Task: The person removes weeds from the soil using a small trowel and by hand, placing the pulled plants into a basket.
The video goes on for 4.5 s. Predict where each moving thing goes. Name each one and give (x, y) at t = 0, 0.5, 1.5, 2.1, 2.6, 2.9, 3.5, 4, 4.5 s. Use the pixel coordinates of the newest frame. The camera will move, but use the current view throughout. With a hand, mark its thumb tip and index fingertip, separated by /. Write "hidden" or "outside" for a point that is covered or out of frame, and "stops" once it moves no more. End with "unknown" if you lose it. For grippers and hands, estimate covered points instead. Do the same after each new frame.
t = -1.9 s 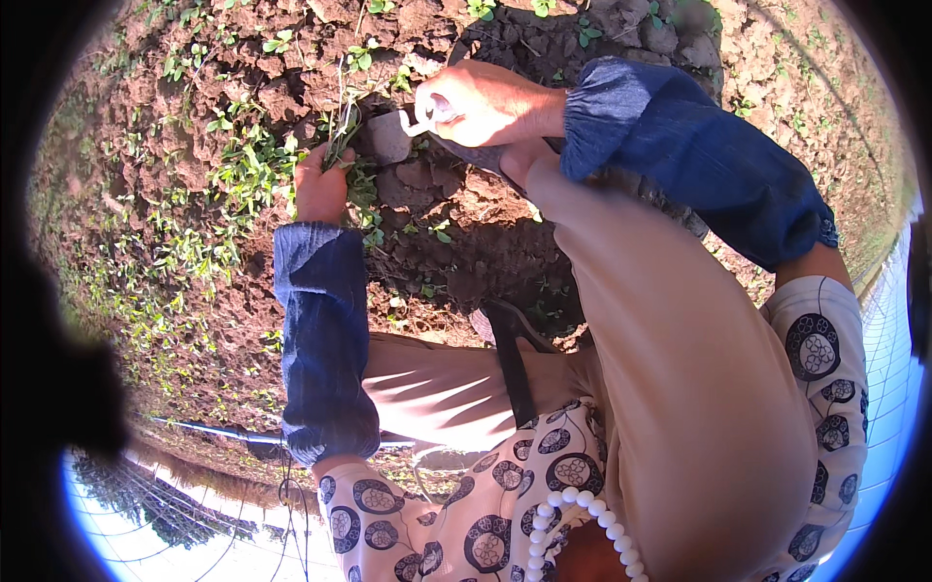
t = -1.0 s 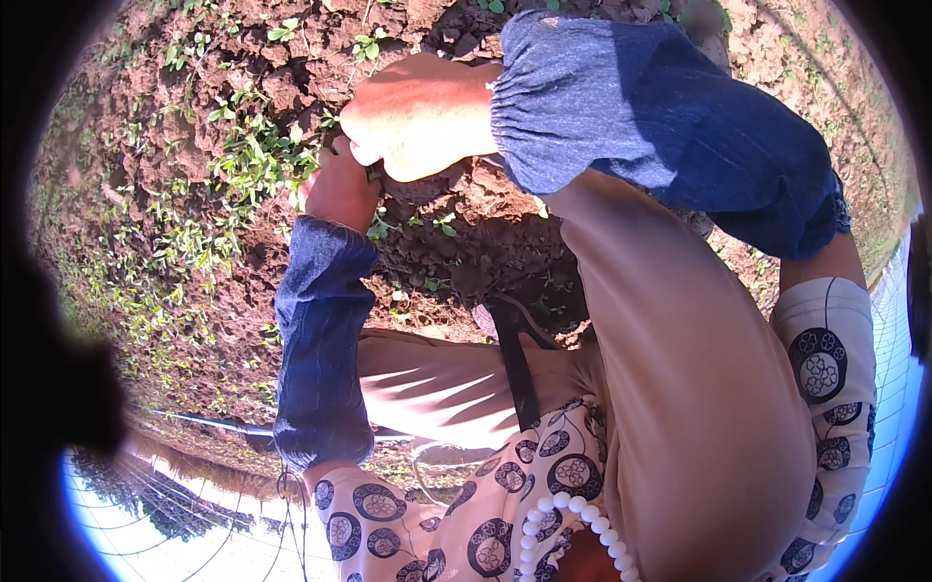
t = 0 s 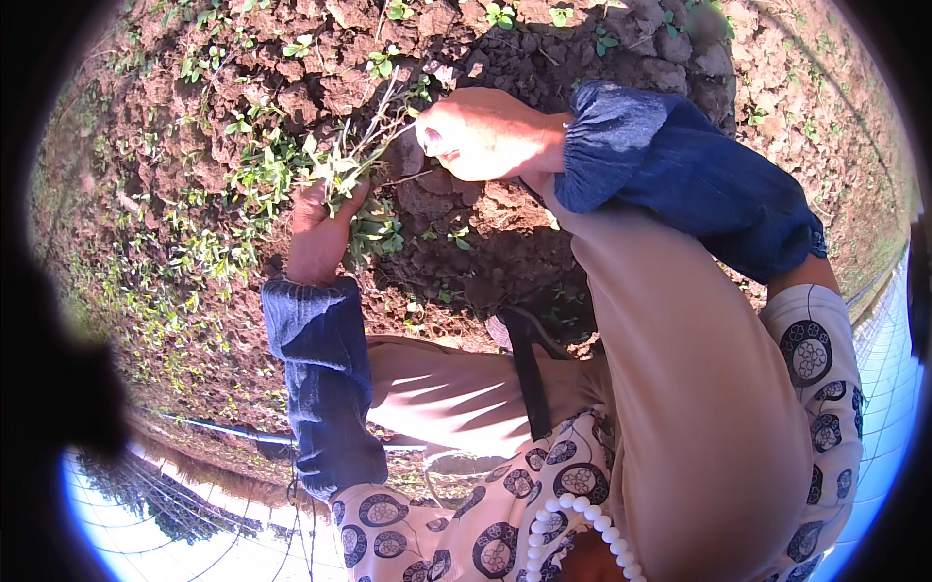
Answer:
small metal trowel: (412, 143) (393, 154) (403, 140) (402, 140) (409, 107) (399, 82) (368, 110) (385, 107) (389, 97)
bunch of green weeds with pale roots: (347, 163) (354, 139) (347, 119) (348, 141) (341, 170) (335, 129) (331, 139) (346, 141) (348, 139)
left hand: (363, 187)/(360, 169) (347, 171)/(325, 147) (343, 144)/(341, 126) (358, 162)/(356, 148) (309, 184)/(306, 159) (315, 159)/(311, 138) (333, 166)/(318, 143) (338, 171)/(327, 137) (340, 157)/(339, 130)
right hand: (446, 159)/(451, 147) (419, 179)/(420, 165) (442, 139)/(429, 136) (440, 141)/(434, 141) (479, 115)/(502, 105) (474, 102)/(484, 88) (431, 114)/(429, 105) (453, 115)/(446, 110) (457, 109)/(457, 99)

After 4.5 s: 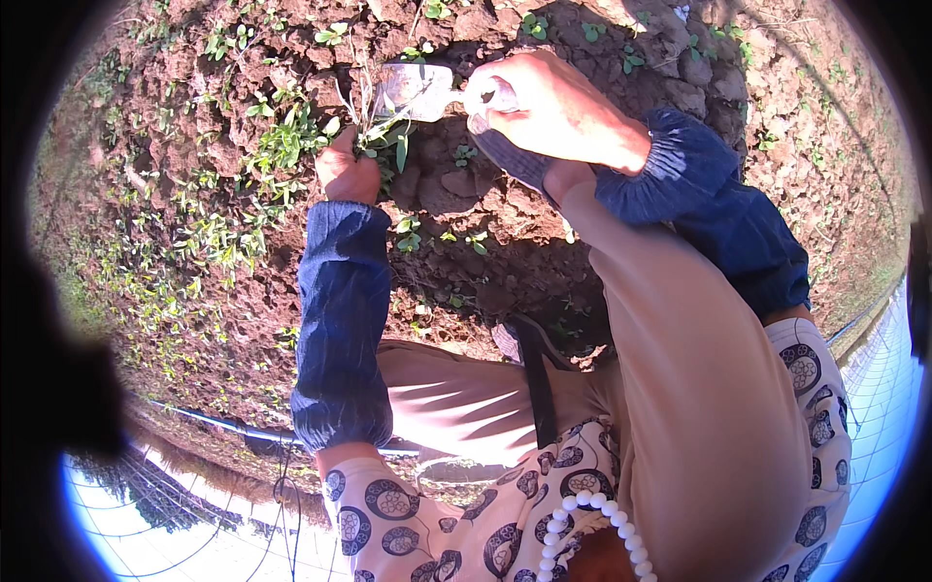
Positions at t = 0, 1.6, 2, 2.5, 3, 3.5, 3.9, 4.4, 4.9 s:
small metal trowel: (428, 93) (389, 133) (383, 135) (396, 126) (412, 120) (408, 120) (399, 127) (386, 132) (347, 135)
bunch of green weeds with pale roots: (373, 134) (335, 146) (337, 129) (410, 159) (334, 91) (400, 139) (313, 90) (259, 121) (350, 183)
left hand: (363, 150)/(365, 123) (325, 168)/(317, 141) (311, 139)/(305, 123) (397, 174)/(390, 137) (342, 82)/(319, 78) (387, 163)/(375, 120) (306, 108)/(301, 97) (247, 110)/(241, 104) (327, 215)/(326, 186)
right hand: (494, 112)/(495, 103) (440, 161)/(436, 155) (427, 171)/(431, 161) (463, 152)/(451, 147) (480, 154)/(477, 145) (471, 147)/(455, 142) (472, 158)/(454, 147) (461, 155)/(442, 148) (402, 175)/(399, 169)

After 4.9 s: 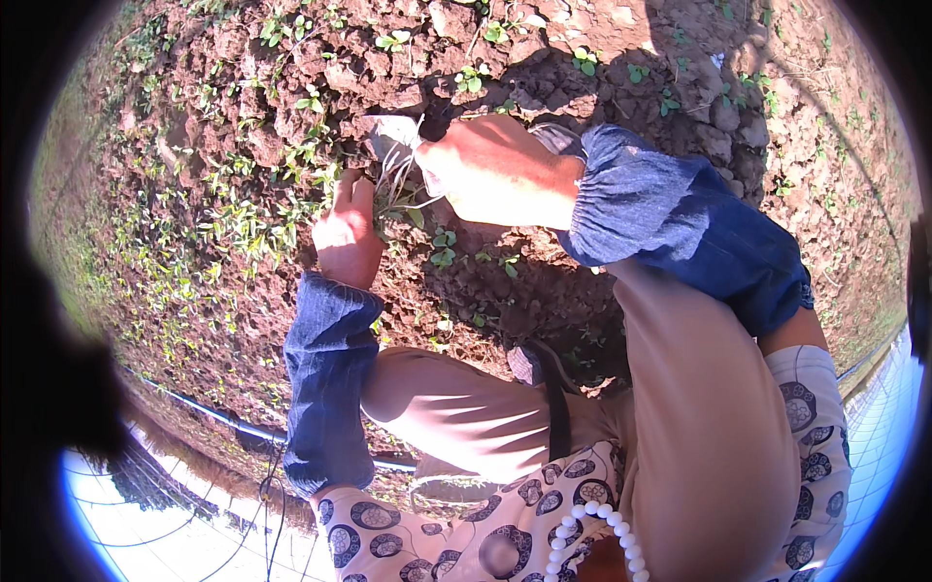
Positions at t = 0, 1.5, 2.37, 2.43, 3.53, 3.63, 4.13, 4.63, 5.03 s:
small metal trowel: (402, 140) (405, 147) (392, 138) (390, 138) (412, 158) (419, 158) (430, 157) (448, 154) (438, 155)
bunch of green weeds with pale roots: (393, 189) (336, 148) (365, 142) (366, 142) (378, 153) (385, 165) (338, 132) (384, 173) (320, 137)
left hand: (366, 218)/(369, 188) (330, 170)/(328, 153) (352, 166)/(350, 146) (356, 165)/(353, 143) (378, 168)/(350, 139) (388, 179)/(366, 145) (325, 162)/(313, 140) (365, 193)/(360, 167) (309, 159)/(303, 127)
right hand: (452, 188)/(449, 181) (458, 169)/(450, 167) (408, 153)/(411, 154) (407, 154)/(412, 154) (459, 179)/(454, 182) (471, 178)/(463, 180) (493, 191)/(480, 186) (502, 188)/(485, 182) (502, 192)/(485, 183)

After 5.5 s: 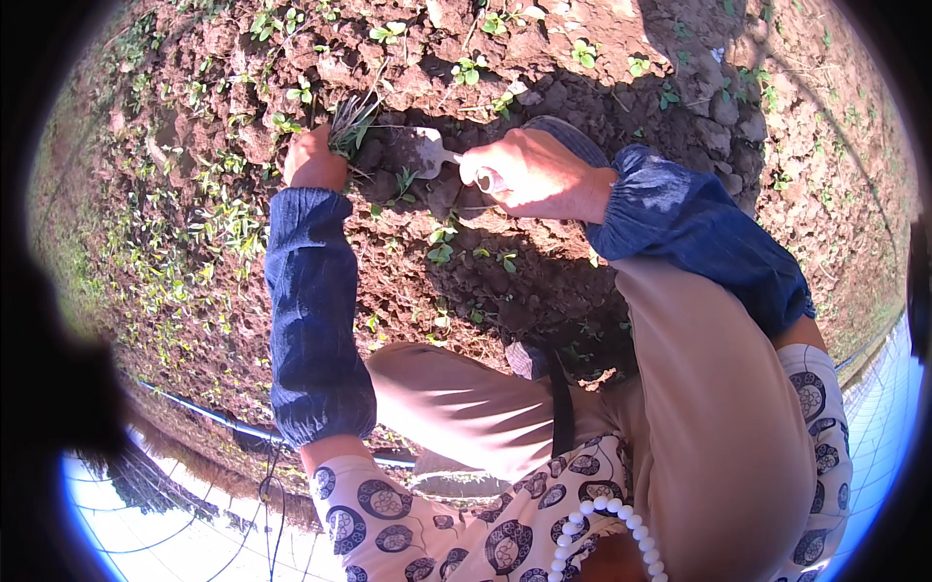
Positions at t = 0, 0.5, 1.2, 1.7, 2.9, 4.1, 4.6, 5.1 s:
small metal trowel: (430, 153) (428, 152) (426, 152) (428, 152) (424, 157) (433, 154) (456, 159) (449, 153)
bunch of green weeds with pale roots: (348, 128) (339, 128) (300, 144) (359, 130) (353, 113) (289, 207) (300, 168) (371, 178)
left hand: (328, 153)/(328, 126) (327, 149)/(320, 136) (300, 147)/(294, 140) (331, 158)/(329, 130) (345, 140)/(333, 137) (309, 219)/(300, 202) (315, 169)/(311, 151) (377, 201)/(362, 181)
right hand: (497, 186)/(484, 183) (495, 184)/(481, 181) (497, 185)/(479, 179) (492, 182)/(476, 175) (500, 181)/(484, 172) (496, 177)/(473, 170) (524, 171)/(504, 169) (516, 169)/(499, 165)

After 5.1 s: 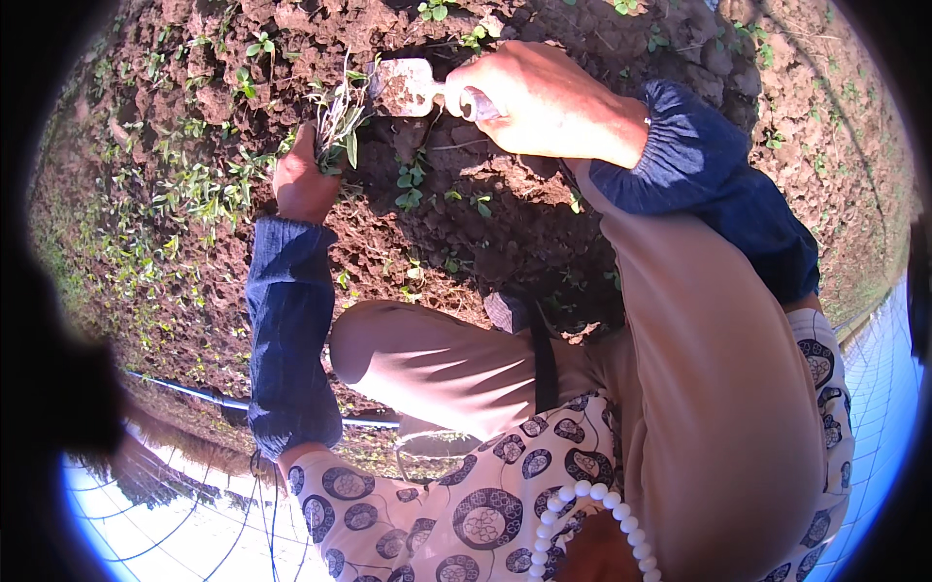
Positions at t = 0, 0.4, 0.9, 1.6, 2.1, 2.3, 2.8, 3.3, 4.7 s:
small metal trowel: (417, 87) (422, 92) (422, 90) (415, 31) (343, 133) (345, 119) (333, 107) (296, 135) (306, 134)
bunch of green weeds with pale roots: (336, 124) (349, 121) (308, 130) (487, 146) (363, 162) (344, 129) (236, 153) (318, 137) (288, 116)
left hand: (343, 147)/(327, 128) (334, 146)/(326, 123) (311, 148)/(311, 121) (445, 166)/(455, 134) (326, 190)/(320, 159) (306, 138)/(304, 103) (248, 168)/(226, 144) (282, 162)/(281, 147) (268, 149)/(262, 144)
right hand: (491, 102)/(472, 98) (495, 103)/(480, 102) (502, 102)/(486, 96) (531, 61)/(508, 41) (430, 138)/(416, 136) (418, 122)/(413, 120) (388, 100)/(388, 97) (342, 130)/(343, 127) (342, 170)/(345, 162)

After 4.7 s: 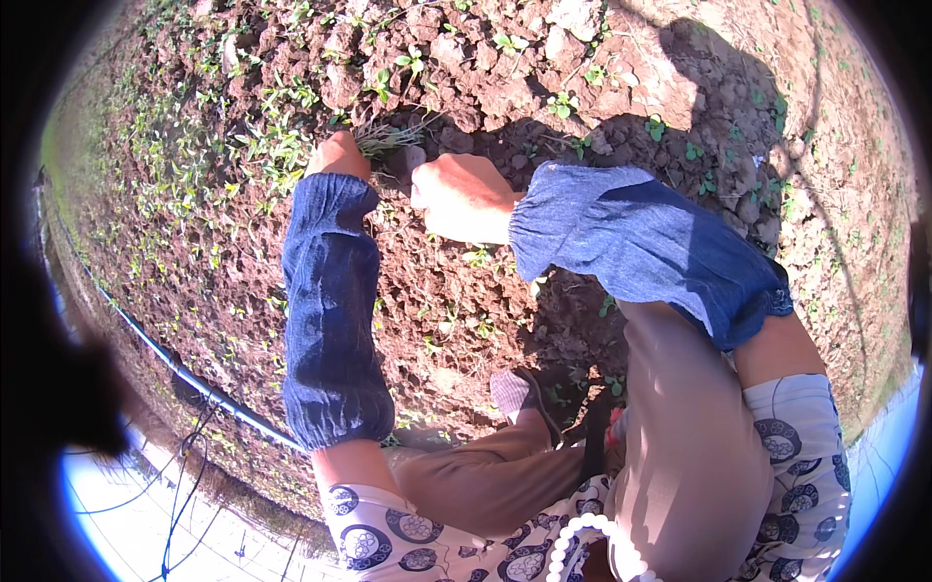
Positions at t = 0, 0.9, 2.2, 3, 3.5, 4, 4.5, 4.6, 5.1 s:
small metal trowel: (412, 163) (392, 172) (379, 178) (424, 189) (474, 170) (454, 173) (332, 148) (316, 152) hidden
bunch of green weeds with pale roots: (383, 140) (372, 226) (284, 218) (329, 188) (432, 141) (343, 132) (315, 120) (306, 121) (303, 122)
left hand: (353, 159)/(348, 152) (336, 245)/(336, 201) (294, 246)/(278, 220) (310, 207)/(306, 195) (394, 163)/(398, 135) (303, 143)/(303, 131) stops
right hand: (431, 209)/(435, 203) (453, 198)/(444, 193) (424, 195)/(420, 199) (482, 208)/(485, 209) (537, 195)/(527, 191) (526, 198)/(513, 194) (386, 157)/(379, 160) (361, 152)/(354, 155) (348, 180)/(355, 180)

